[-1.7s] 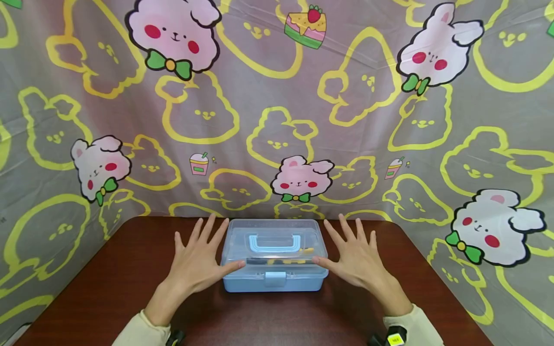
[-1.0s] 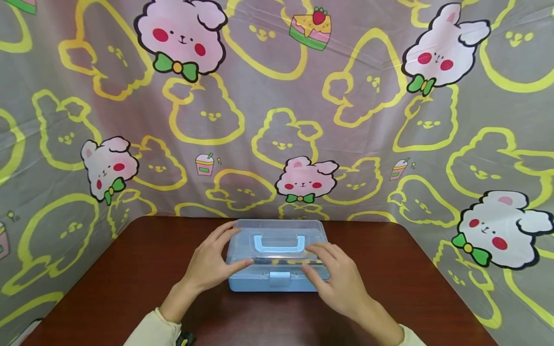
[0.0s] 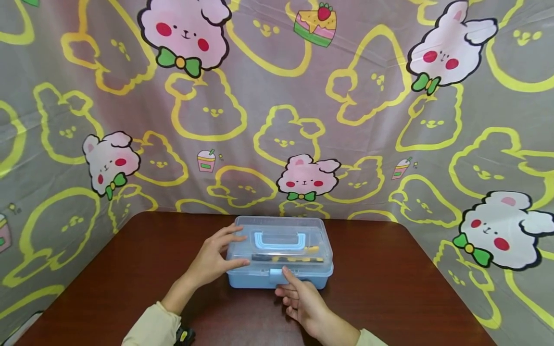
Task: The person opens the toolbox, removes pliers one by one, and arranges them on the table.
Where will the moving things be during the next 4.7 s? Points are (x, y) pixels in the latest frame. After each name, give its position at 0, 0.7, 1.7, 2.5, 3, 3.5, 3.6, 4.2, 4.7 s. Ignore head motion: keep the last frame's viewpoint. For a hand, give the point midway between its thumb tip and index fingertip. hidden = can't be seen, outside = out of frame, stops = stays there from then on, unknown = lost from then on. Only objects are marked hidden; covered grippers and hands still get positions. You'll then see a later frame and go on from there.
left hand: (248, 251) (249, 251) (249, 251) (250, 250) (239, 247) (235, 259) stops
right hand: (279, 279) (280, 279) (284, 282) (283, 287) (309, 285) (327, 268) (325, 264) (322, 262) (327, 264)

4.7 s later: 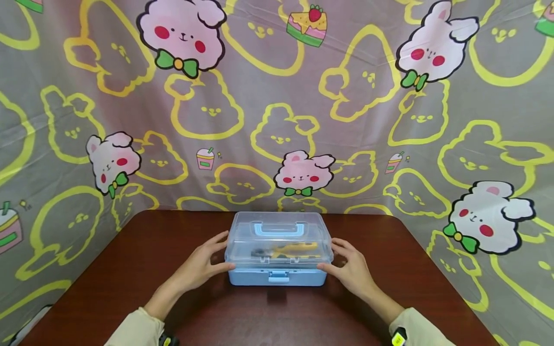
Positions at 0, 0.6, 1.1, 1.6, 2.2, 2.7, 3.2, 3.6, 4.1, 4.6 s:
left hand: (233, 252) (229, 250) (229, 240) (228, 232) (231, 208) (234, 194) (235, 195) (237, 201) (240, 211) (241, 213)
right hand: (323, 255) (325, 247) (325, 239) (326, 233) (327, 211) (322, 194) (317, 195) (315, 200) (312, 215) (312, 218)

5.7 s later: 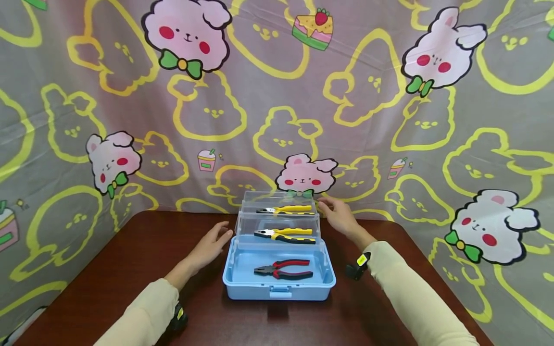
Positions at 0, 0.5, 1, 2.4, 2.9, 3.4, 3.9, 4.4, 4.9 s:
yellow and black pliers: (281, 210) (281, 210) (281, 212) (289, 209) (311, 209) (348, 216) (365, 226) (371, 236) (368, 239)
left hand: (229, 227) (233, 249) (240, 262) stops
right hand: (318, 202) (298, 208) (294, 214) (299, 213) (323, 216) (357, 223) (373, 235) (381, 245) (380, 248)

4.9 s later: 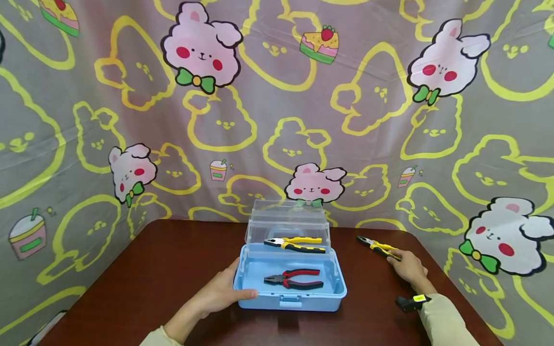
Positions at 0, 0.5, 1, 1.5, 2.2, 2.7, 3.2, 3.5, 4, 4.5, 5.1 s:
right hand: (390, 256) (390, 256) (389, 250) (369, 233) (338, 230) (322, 234) (306, 236) (299, 240) stops

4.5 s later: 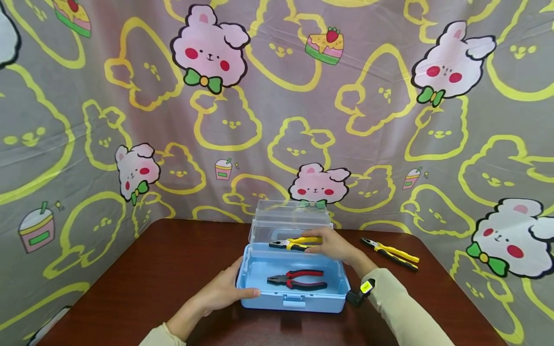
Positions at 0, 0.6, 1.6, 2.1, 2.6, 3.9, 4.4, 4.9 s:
yellow and black pliers: (293, 244) (294, 242) (310, 237) (326, 237) (344, 240) (379, 252) (382, 258) (381, 263)
right hand: (302, 243) (303, 242) (318, 238) (334, 240) (353, 243) (385, 259) (389, 264) (387, 270)

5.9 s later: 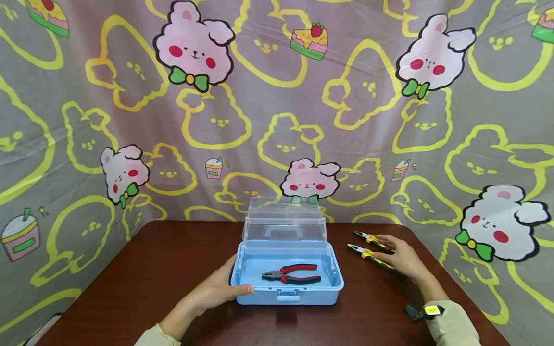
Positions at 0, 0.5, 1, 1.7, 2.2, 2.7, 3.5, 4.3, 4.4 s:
right hand: (373, 246) (366, 243) (358, 241) (336, 247) (320, 254) (300, 262) (290, 270) (289, 278) (289, 278)

